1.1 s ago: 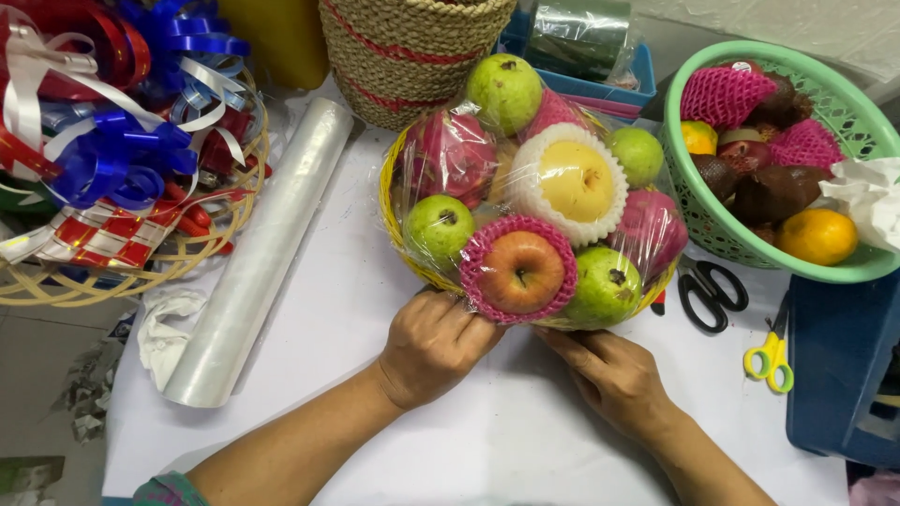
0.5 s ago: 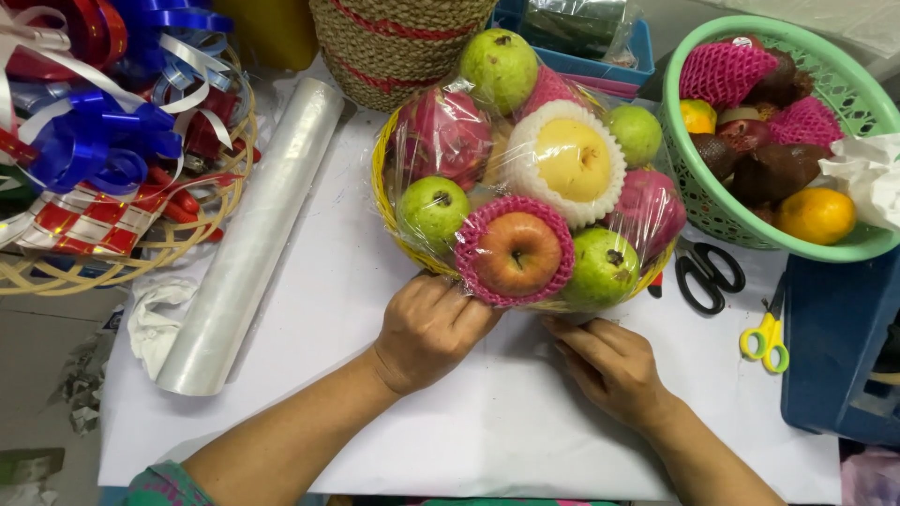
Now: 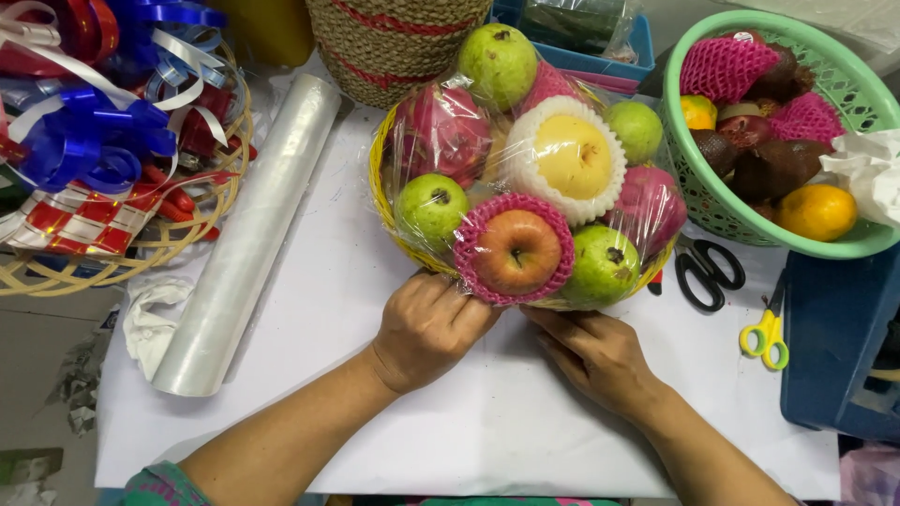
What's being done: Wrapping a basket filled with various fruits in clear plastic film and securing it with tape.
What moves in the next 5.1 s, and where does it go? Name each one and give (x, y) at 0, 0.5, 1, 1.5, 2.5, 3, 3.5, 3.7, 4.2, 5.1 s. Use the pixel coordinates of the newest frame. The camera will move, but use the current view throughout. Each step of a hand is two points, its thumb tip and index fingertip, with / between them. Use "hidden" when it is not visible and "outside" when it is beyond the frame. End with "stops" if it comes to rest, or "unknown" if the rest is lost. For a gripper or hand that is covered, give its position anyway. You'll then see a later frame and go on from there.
left hand: (510, 293)/(467, 320) (509, 294)/(469, 317) (510, 293)/(475, 314) (507, 292)/(473, 314) (512, 297)/(473, 318) (510, 296)/(473, 319) (508, 294)/(471, 316) (505, 291)/(474, 313) (510, 348)/(492, 338) (508, 293)/(481, 236)
right hand: (544, 338)/(530, 308) (548, 352)/(535, 329) (544, 345)/(525, 316) (602, 332)/(589, 324) (530, 359)/(518, 348) (524, 350)/(510, 339) (533, 335)/(525, 310) (532, 327)/(522, 307) stops

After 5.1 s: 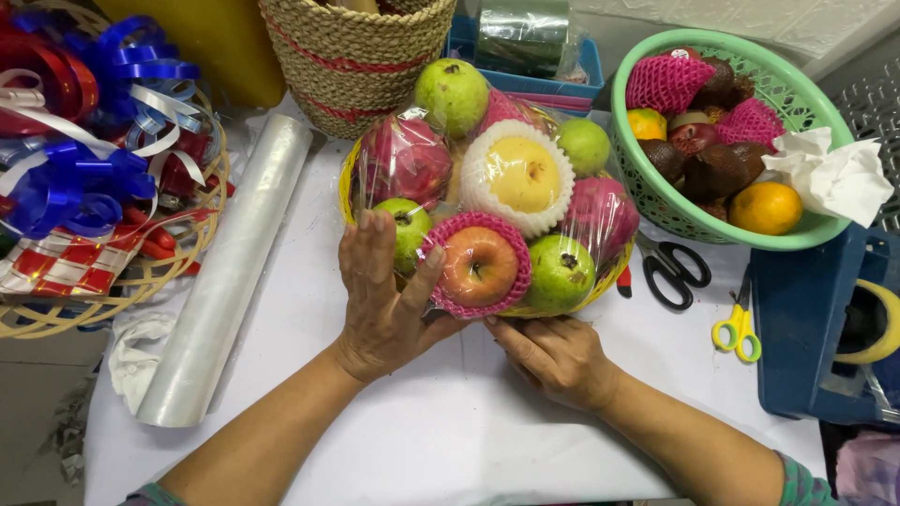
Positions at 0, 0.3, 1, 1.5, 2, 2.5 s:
left hand: (480, 306)/(444, 253) (453, 315)/(453, 285) (433, 310)/(447, 314) (439, 307)/(459, 310) (444, 325)/(450, 330) (449, 337)/(452, 333)
right hand: (510, 336)/(487, 319) (504, 335)/(483, 317) (505, 335)/(487, 317) (502, 335)/(485, 318) (516, 332)/(493, 318) (508, 351)/(501, 338)

